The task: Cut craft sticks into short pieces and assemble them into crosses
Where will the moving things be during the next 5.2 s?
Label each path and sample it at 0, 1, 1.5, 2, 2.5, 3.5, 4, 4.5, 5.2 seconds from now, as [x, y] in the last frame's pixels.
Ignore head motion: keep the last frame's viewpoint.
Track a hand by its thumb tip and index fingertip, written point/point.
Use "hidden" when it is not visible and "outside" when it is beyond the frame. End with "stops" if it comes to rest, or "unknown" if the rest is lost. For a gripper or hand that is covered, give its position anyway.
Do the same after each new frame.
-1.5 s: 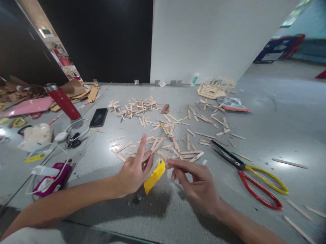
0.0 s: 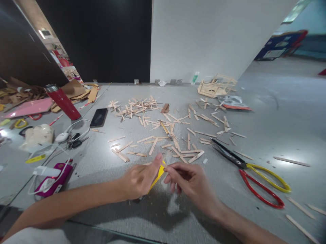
yellow utility knife: [153, 180] [153, 180] [153, 180] [153, 180] [153, 180] [180, 159] [167, 162] stops
wooden craft stick cross: [164, 169] [162, 168] [163, 162] [161, 167] [156, 161] [136, 134] [133, 129] [148, 159] [153, 158]
notched wooden craft stick: hidden [141, 165] hidden hidden hidden [141, 166] [156, 129] [161, 133] [159, 142]
left hand: [157, 170]/[158, 158] [159, 170]/[157, 155] [161, 159]/[161, 152] [168, 172]/[163, 170] [162, 162]/[159, 165] [140, 134]/[140, 135] [136, 129]/[140, 131] [158, 153]/[157, 165] [161, 158]/[163, 165]
right hand: [164, 168]/[165, 180] [163, 167]/[162, 180] [165, 167]/[165, 180] [164, 172]/[164, 184] [163, 170]/[160, 171] [162, 165]/[155, 167] [166, 140]/[164, 142] [168, 142]/[166, 142] [171, 144]/[166, 148]

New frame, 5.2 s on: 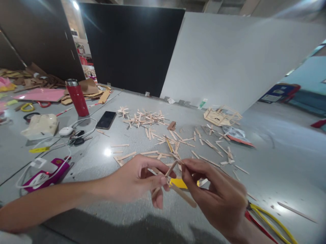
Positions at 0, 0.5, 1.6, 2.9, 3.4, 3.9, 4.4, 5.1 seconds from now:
wooden craft stick cross: [167, 177] [168, 172] [172, 172] [173, 185] [175, 191] [173, 187] [165, 173] [165, 170]
notched wooden craft stick: [179, 163] [165, 167] [172, 165] [169, 182] [171, 193] [170, 186] hidden hidden
left hand: [180, 181]/[177, 187] [178, 172]/[163, 163] [176, 180]/[163, 164] [178, 187]/[167, 181] [183, 193]/[171, 189] [181, 190]/[171, 186] [169, 166]/[162, 164] [162, 168]/[162, 173]
right hand: [186, 167]/[182, 170] [178, 176]/[171, 181] [176, 178]/[181, 185] [174, 183]/[173, 200] [176, 192]/[175, 203] [175, 184]/[172, 193] [180, 163]/[174, 161] [168, 166]/[166, 175]

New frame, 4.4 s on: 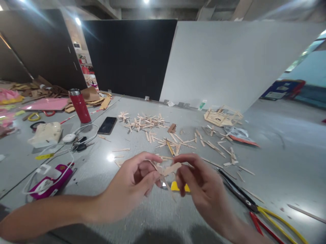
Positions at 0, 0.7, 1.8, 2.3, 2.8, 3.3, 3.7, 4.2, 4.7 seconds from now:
wooden craft stick cross: [162, 175] [163, 172] [163, 173] [163, 171] [164, 171] [161, 169] [161, 170] [158, 169] [153, 169]
left hand: [165, 168]/[160, 166] [160, 170]/[160, 176] [164, 178]/[161, 176] [163, 175]/[163, 171] [167, 176]/[161, 157] [169, 171]/[158, 165] [170, 170]/[159, 169] [162, 168]/[155, 169] [154, 172]/[152, 167]
right hand: [177, 165]/[172, 163] [165, 168]/[164, 177] [178, 175]/[169, 177] [172, 170]/[170, 172] [167, 169]/[167, 177] [169, 174]/[163, 173] [167, 178]/[160, 177] [162, 171]/[158, 168] [161, 172]/[154, 171]

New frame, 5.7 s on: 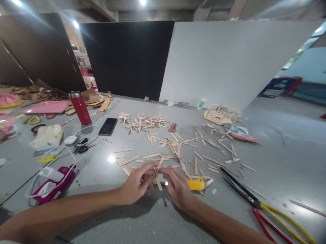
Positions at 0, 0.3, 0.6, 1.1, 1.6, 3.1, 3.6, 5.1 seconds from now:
left hand: [155, 174]/[160, 168] [158, 175]/[158, 176] [155, 173]/[157, 176] [153, 171]/[156, 166] [158, 177]/[149, 160] [156, 178]/[150, 158] [157, 175]/[155, 166] [160, 177]/[157, 170]
right hand: [167, 173]/[158, 174] [166, 173]/[157, 173] [165, 173]/[157, 173] [164, 174]/[155, 168] [165, 171]/[157, 167] [163, 172]/[159, 172] [165, 171]/[162, 172] [163, 173]/[161, 174]

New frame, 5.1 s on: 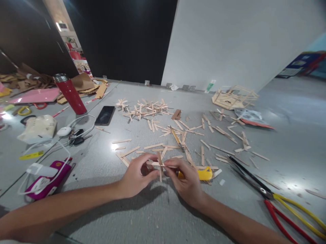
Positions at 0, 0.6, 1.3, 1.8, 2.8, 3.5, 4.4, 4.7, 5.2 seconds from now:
left hand: [163, 171]/[160, 162] [160, 166]/[158, 170] [155, 160]/[154, 163] [157, 163]/[158, 165] [165, 185]/[156, 149] [163, 184]/[157, 149] [156, 177]/[162, 156] [153, 166]/[152, 146] [155, 164]/[152, 146]
right hand: [167, 166]/[164, 167] [164, 167]/[161, 166] [197, 161]/[175, 145] [170, 168]/[164, 157] [167, 165]/[163, 166] [164, 165]/[162, 166] [167, 165]/[162, 164] [165, 164]/[161, 161] [168, 166]/[159, 165]

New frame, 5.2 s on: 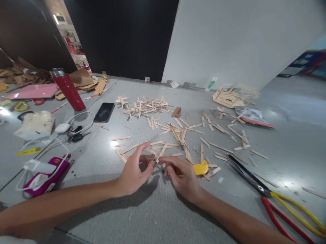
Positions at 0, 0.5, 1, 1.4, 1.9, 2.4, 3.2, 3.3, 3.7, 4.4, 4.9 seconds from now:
left hand: [154, 161]/[151, 144] [152, 156]/[148, 143] [164, 187]/[152, 142] [161, 181]/[151, 146] [161, 178]/[148, 145] [161, 174]/[147, 144] [162, 176]/[147, 145] [162, 176]/[147, 145] [163, 176]/[147, 145] [161, 180]/[160, 149] [154, 164]/[160, 162]
right hand: [167, 164]/[159, 162] [169, 164]/[158, 157] [171, 170]/[157, 167] [171, 170]/[157, 166] [169, 168]/[157, 169] [174, 164]/[163, 161] [170, 165]/[160, 158] [170, 164]/[160, 160] [168, 165]/[159, 159] [168, 165]/[161, 163] [166, 166]/[161, 165]

